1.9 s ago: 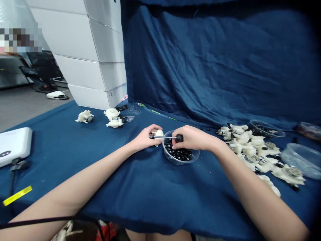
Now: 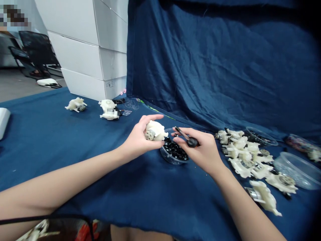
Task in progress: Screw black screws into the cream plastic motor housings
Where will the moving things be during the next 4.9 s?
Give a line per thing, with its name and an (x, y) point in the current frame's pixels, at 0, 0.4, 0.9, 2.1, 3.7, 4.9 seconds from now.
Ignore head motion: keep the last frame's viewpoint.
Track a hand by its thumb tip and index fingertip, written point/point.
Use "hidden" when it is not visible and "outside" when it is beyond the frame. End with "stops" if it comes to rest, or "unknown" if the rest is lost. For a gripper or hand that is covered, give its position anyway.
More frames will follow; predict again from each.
cream plastic motor housing: (156, 131) (160, 135) (160, 132) (159, 145) (149, 138) (148, 139)
small black plastic piece: (174, 135) (171, 135) (179, 130) (171, 137) (158, 128) (157, 128)
left hand: (165, 144)/(163, 119) (174, 152)/(168, 126) (165, 125)/(166, 120) (169, 141)/(164, 135) (159, 129)/(154, 127) (158, 129)/(154, 128)
right hand: (175, 139)/(173, 131) (172, 139)/(171, 136) (179, 132)/(177, 130) (172, 140)/(170, 136) unknown

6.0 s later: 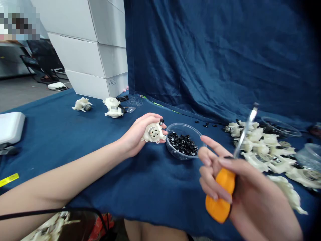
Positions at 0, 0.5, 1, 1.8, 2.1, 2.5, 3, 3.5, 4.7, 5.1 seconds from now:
cream plastic motor housing: (153, 133) (157, 133) (156, 130) (158, 129) (158, 130) (156, 130) (156, 128) (156, 130) (162, 134) (160, 130)
orange and black screwdriver: (231, 165) (200, 138) (201, 141) (199, 142) (201, 141) (201, 142) (200, 142) (200, 144) (202, 149) (202, 147)
left hand: (161, 120)/(161, 118) (163, 117)/(163, 119) (159, 115)/(161, 117) (169, 124)/(165, 119) (170, 128)/(166, 121) (170, 127)/(170, 120) (171, 127)/(169, 118) (170, 127)/(168, 121) (171, 141)/(180, 122) (171, 138)/(172, 115)
right hand: (220, 158)/(204, 143) (200, 141)/(193, 132) (200, 146)/(192, 131) (200, 149)/(187, 134) (202, 148)/(189, 134) (205, 147)/(190, 135) (200, 149)/(188, 135) (200, 148)/(193, 132) (200, 152)/(191, 139) (199, 152)/(199, 141)

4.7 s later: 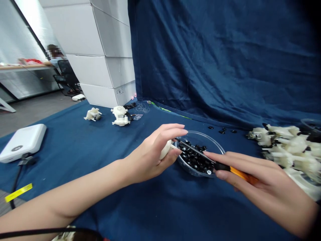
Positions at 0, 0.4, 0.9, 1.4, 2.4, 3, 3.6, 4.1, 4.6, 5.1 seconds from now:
cream plastic motor housing: (167, 148) (165, 142) (165, 144) (166, 149) (164, 144) (164, 144) (156, 138) (160, 143) (164, 144) (165, 143)
orange and black screwdriver: (221, 167) (220, 163) (219, 161) (222, 167) (222, 160) (221, 169) (213, 161) (217, 157) (215, 160) (220, 166)
small black plastic piece: hidden (170, 131) (169, 132) (169, 133) (168, 135) (168, 134) (164, 126) (164, 131) (167, 133) (168, 132)
left hand: (179, 156)/(188, 134) (179, 151)/(178, 125) (179, 151)/(179, 127) (178, 155)/(188, 136) (179, 152)/(182, 129) (179, 152)/(181, 128) (174, 138)/(162, 129) (179, 143)/(165, 134) (181, 147)/(174, 126) (183, 148)/(177, 126)
right hand: (217, 169)/(204, 152) (216, 169)/(216, 156) (226, 167)/(212, 152) (219, 173)/(209, 157) (227, 165)/(215, 147) (218, 173)/(213, 164) (215, 170)/(204, 152) (227, 163)/(207, 151) (222, 166)/(207, 151) (216, 173)/(216, 158)

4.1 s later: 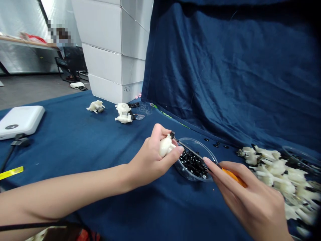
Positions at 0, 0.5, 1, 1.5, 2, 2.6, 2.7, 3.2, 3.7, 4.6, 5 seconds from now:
orange and black screwdriver: (215, 167) (212, 169) (216, 175) (216, 172) (214, 168) (214, 171) (214, 168) (216, 170) (215, 172) (215, 167) (218, 165)
left hand: (185, 148)/(172, 138) (186, 152)/(181, 132) (188, 153)/(184, 133) (186, 153)/(185, 132) (184, 151)/(186, 135) (184, 150)/(181, 128) (184, 147)/(180, 127) (186, 150)/(182, 127) (185, 150)/(184, 127) (184, 149)/(181, 131) (186, 150)/(183, 131)
right hand: (222, 174)/(209, 159) (218, 175)/(206, 160) (212, 181)/(213, 168) (215, 174)/(220, 165) (218, 173)/(212, 165) (217, 171)/(205, 167) (215, 173)/(209, 164) (219, 174)/(209, 165) (217, 175)/(203, 169) (221, 176)/(214, 161) (218, 174)/(217, 159)

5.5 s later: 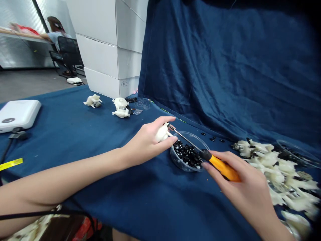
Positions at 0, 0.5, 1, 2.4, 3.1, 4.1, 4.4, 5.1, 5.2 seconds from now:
orange and black screwdriver: (206, 155) (202, 157) (208, 163) (209, 170) (206, 155) (204, 159) (205, 162) (203, 160) (202, 161)
small black plastic piece: (169, 125) (167, 123) (170, 124) (170, 125) (170, 122) (165, 127) (165, 129) (164, 127) (162, 127)
left hand: (179, 139)/(177, 121) (178, 137)/(176, 118) (178, 142)/(180, 120) (178, 146)/(182, 122) (182, 133)/(173, 126) (163, 151)/(171, 136) (164, 152)/(175, 138) (168, 148)/(179, 128) (168, 146)/(175, 123)
right hand: (206, 163)/(207, 155) (203, 165)/(204, 162) (208, 167)/(202, 165) (210, 167)/(200, 181) (207, 164)/(207, 151) (206, 166)/(205, 151) (206, 168)/(204, 154) (204, 168)/(204, 155) (204, 167)/(203, 151)

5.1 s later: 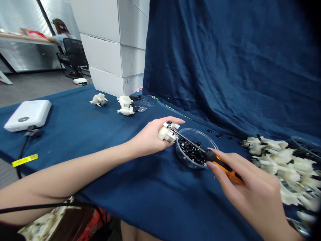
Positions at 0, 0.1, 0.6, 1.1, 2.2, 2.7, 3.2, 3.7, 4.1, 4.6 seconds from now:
cream plastic motor housing: (169, 132) (169, 132) (169, 138) (169, 133) (169, 137) (169, 138) (169, 137) (168, 139) (168, 138) (170, 131)
orange and black screwdriver: (210, 156) (209, 157) (208, 163) (208, 166) (211, 160) (211, 162) (210, 155) (210, 159) (210, 161) (214, 165)
small black plastic piece: (169, 123) (167, 124) (169, 129) (169, 126) (169, 127) (170, 129) (169, 126) (168, 130) (168, 127) (169, 124)
left hand: (174, 144)/(184, 124) (173, 143)/(181, 120) (165, 146)/(177, 134) (165, 139)/(178, 122) (162, 145)/(174, 137) (161, 145)/(175, 129) (164, 145)/(172, 141) (161, 149)/(171, 143) (160, 145)/(172, 136) (165, 136)/(176, 118)
right hand: (211, 164)/(211, 151) (211, 164)/(210, 147) (212, 172)/(207, 157) (211, 165)/(204, 173) (215, 166)/(210, 148) (211, 169)/(203, 158) (216, 164)/(213, 148) (214, 168)/(209, 154) (210, 166)/(216, 183) (220, 167)/(206, 167)

